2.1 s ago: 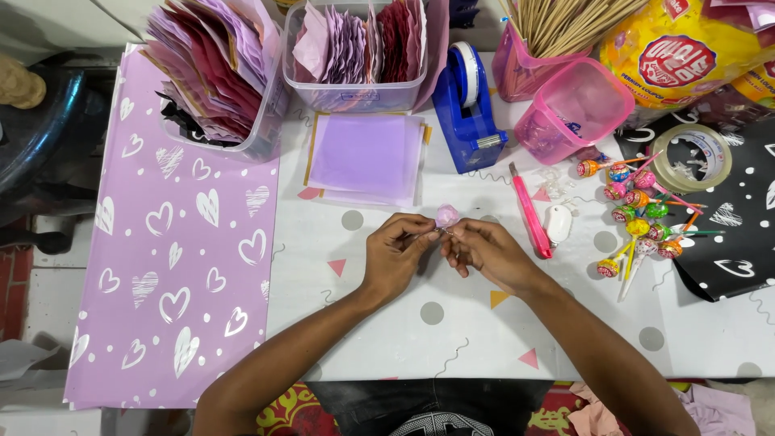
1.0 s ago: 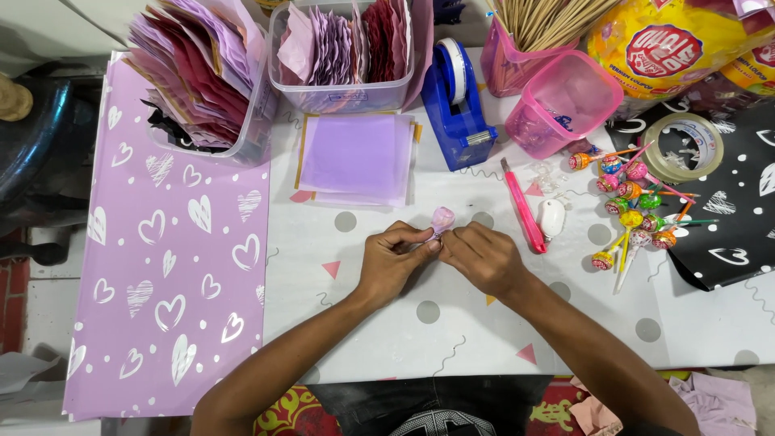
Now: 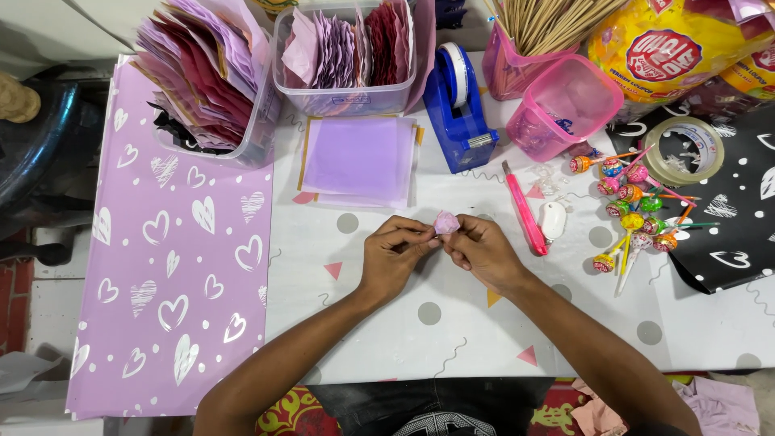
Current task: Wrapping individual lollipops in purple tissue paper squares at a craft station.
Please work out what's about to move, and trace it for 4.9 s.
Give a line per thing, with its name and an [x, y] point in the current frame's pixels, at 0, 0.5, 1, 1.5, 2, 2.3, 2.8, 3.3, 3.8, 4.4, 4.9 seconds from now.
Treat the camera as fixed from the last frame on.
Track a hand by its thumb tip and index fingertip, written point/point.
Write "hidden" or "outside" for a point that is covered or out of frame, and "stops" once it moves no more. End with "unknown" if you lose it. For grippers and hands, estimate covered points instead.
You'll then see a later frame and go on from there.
purple-wrapped lollipop with yellow stick: [446, 225] [438, 220] [438, 221] [440, 220] [432, 219] [436, 215] [445, 222] [444, 234] [445, 232] [380, 176] [279, 145]
left hand: [437, 240]/[433, 231] [439, 243]/[431, 230] [429, 236]/[425, 226] [434, 240]/[427, 229] [437, 242]/[424, 224] [430, 233]/[425, 221] [434, 237]/[437, 227] [434, 244]/[439, 238] [434, 242]/[440, 236] [378, 198]/[370, 187] [278, 164]/[273, 156]
right hand: [444, 236]/[445, 241] [435, 233]/[436, 232] [453, 226]/[445, 237] [444, 233]/[447, 239] [439, 232]/[433, 232] [441, 229]/[441, 227] [445, 229]/[448, 204] [445, 238]/[435, 219] [447, 235]/[436, 219] [448, 225]/[440, 202] [443, 227]/[433, 221]

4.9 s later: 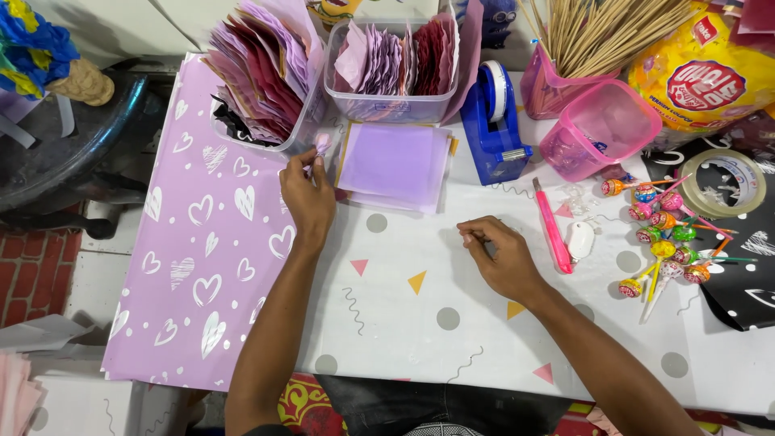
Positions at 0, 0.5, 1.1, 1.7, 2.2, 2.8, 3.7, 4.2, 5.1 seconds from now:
purple-wrapped lollipop with yellow stick: [321, 145] [332, 153] [332, 163] stops
plain purple tissue square: [387, 160] [387, 160] [390, 155] [389, 156] [337, 125] [367, 41] [371, 49] stops
gold-edged lilac tissue square: hidden hidden hidden hidden [396, 160] [396, 160] [396, 160] [389, 160] [415, 203]
left hand: [318, 162]/[315, 155] [321, 161]/[322, 160] [379, 186]/[383, 184] [360, 170]/[359, 193] [319, 166]/[321, 155] [365, 84]/[378, 62] [414, 207]/[414, 168] [395, 185]/[396, 180] [369, 194]/[380, 195]
right hand: [469, 236]/[459, 229] [468, 237]/[460, 229] [468, 237]/[458, 232] [467, 238]/[459, 235] [466, 238]/[457, 235] [467, 240]/[457, 236] [466, 239]/[458, 235] [467, 235]/[459, 228] [473, 232]/[483, 197]

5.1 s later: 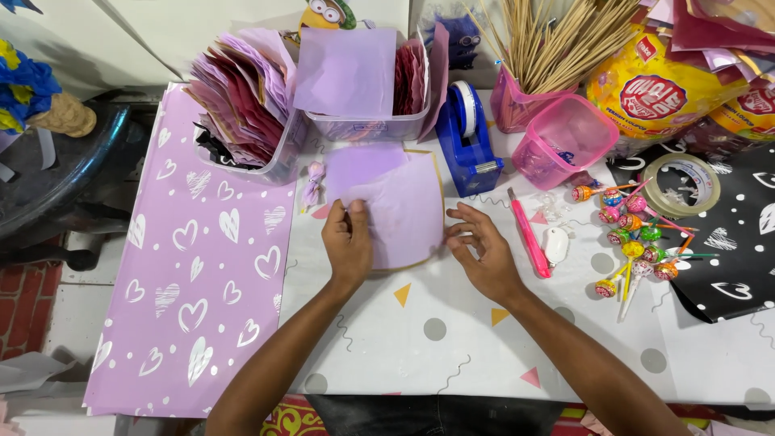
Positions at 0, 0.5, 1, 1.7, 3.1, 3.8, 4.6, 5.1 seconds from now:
gold-edged lilac tissue square: [395, 216] [433, 242] [441, 246] [442, 232] [388, 200] stops
orange lollipop with orange stick: [582, 194] [582, 194] [582, 194] [582, 190] [438, 272] [424, 252] [433, 255] [434, 256]
pink utility knife: [529, 235] [529, 235] [529, 235] [529, 235] [529, 235] [516, 217] [454, 256] [454, 257]
left hand: [349, 210]/[361, 210] [418, 231]/[407, 227] [411, 235]/[411, 245] [412, 231]/[419, 226] [437, 252]/[449, 246] [421, 242]/[433, 255] [438, 255]/[438, 266] [438, 251]/[435, 264]
right hand: [451, 241]/[459, 206] [462, 238]/[479, 206] [474, 233]/[480, 211] [574, 204]/[585, 183] [433, 279]/[438, 264] [515, 222]/[525, 213] [453, 253]/[458, 266] [452, 255]/[455, 262]

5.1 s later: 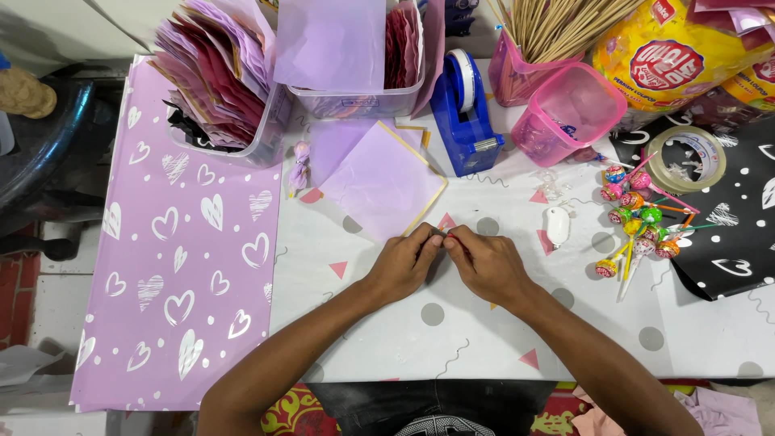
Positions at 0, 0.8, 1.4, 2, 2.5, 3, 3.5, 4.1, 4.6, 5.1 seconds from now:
orange lollipop with orange stick: [432, 241] [423, 249] [423, 247] [428, 253] [437, 254] [414, 259] [426, 232] [421, 253] [415, 251] [428, 222]
pink utility knife: [454, 243] [453, 248] [455, 246] [479, 236] [474, 254] [516, 217] [582, 189] [498, 204] [527, 223] [527, 223]
left hand: [436, 236]/[433, 249] [439, 237]/[432, 255] [437, 237]/[432, 258] [440, 249]/[442, 260] [444, 252]/[453, 258] [442, 250]/[428, 268] [422, 232]/[431, 248] [417, 231]/[437, 219] [439, 247]/[433, 232] [383, 207]/[379, 197]
right hand: [450, 239]/[453, 246] [450, 242]/[449, 248] [452, 239]/[452, 249] [458, 240]/[452, 242] [455, 242]/[452, 245] [500, 211]/[507, 222] [570, 188]/[571, 180] [495, 208]/[500, 180] [472, 222]/[467, 207] [469, 232]/[465, 238]

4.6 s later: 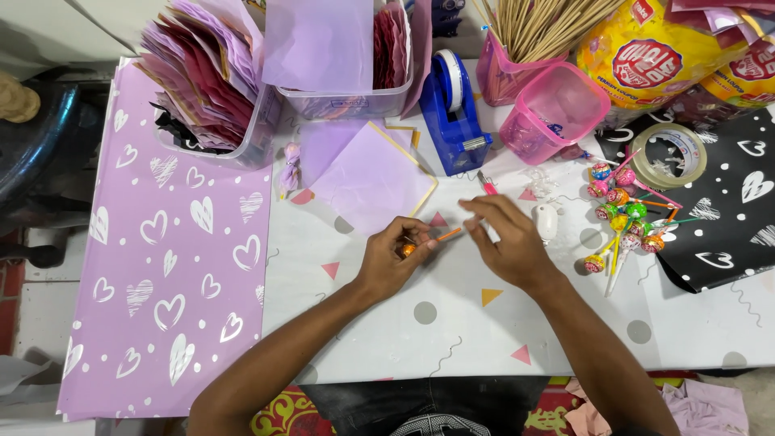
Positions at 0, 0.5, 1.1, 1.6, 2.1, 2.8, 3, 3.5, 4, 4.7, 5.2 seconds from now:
gold-edged lilac tissue square: [373, 180] [373, 180] [394, 189] [395, 191] [422, 222] [418, 238] [418, 234] [422, 230] stops
orange lollipop with orange stick: [408, 249] [420, 221] [428, 200] [428, 201] [423, 210] hidden hidden hidden [413, 222] hidden hidden
left hand: [431, 245]/[425, 231] [375, 206]/[371, 196] [365, 190]/[336, 168] [354, 187]/[360, 180] [388, 208]/[404, 206] [412, 227]/[407, 204] [413, 226]/[410, 204] [415, 231]/[408, 199] [406, 220]/[389, 190] [408, 222]/[389, 190] [413, 231]/[407, 204]
right hand: [464, 219]/[458, 204] [461, 230]/[457, 236] [462, 220]/[459, 231] [462, 220]/[460, 232] [457, 222]/[455, 233] [457, 237]/[446, 239] [455, 239]/[448, 239] [454, 238]/[447, 239] [464, 216]/[443, 214] [441, 254]/[443, 235] [454, 240]/[451, 221]

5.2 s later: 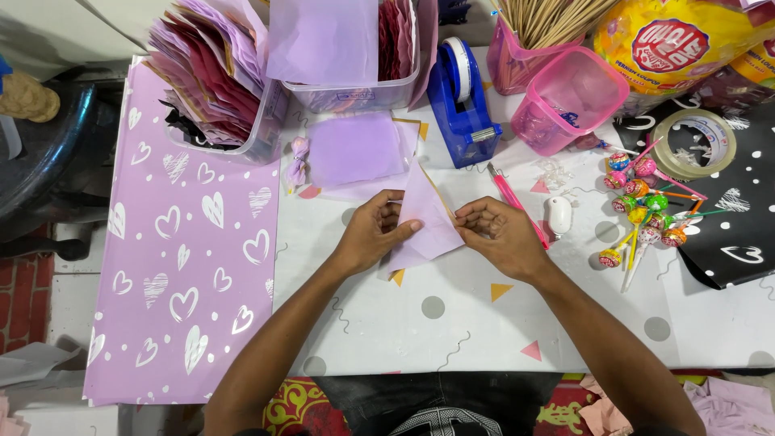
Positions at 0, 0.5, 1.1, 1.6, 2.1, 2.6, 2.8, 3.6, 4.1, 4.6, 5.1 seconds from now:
gold-edged lilac tissue square: [424, 220] [420, 219] [426, 224] [432, 241] [422, 235] [418, 227] [417, 227] [432, 247] [434, 245] [427, 236] [433, 238]
orange lollipop with orange stick: hidden hidden [423, 229] [419, 233] [404, 224] [403, 219] [404, 220] [433, 242] [435, 238] [427, 233] [433, 238]
left hand: [419, 225]/[413, 197] [417, 219]/[408, 198] [421, 229]/[414, 200] [427, 239]/[429, 211] [427, 222]/[422, 213] [420, 220]/[440, 208] [419, 221]/[443, 219] [437, 241]/[444, 254] [436, 244]/[449, 250] [435, 234]/[437, 251] [426, 244]/[428, 249]
right hand: [461, 233]/[458, 214] [467, 219]/[455, 210] [458, 230]/[453, 229] [459, 237]/[455, 244] [442, 241]/[436, 244] [440, 235]/[437, 238] [437, 238]/[434, 240] [454, 228]/[444, 222] [448, 231]/[434, 224] [437, 244]/[429, 220] [429, 243]/[430, 224]

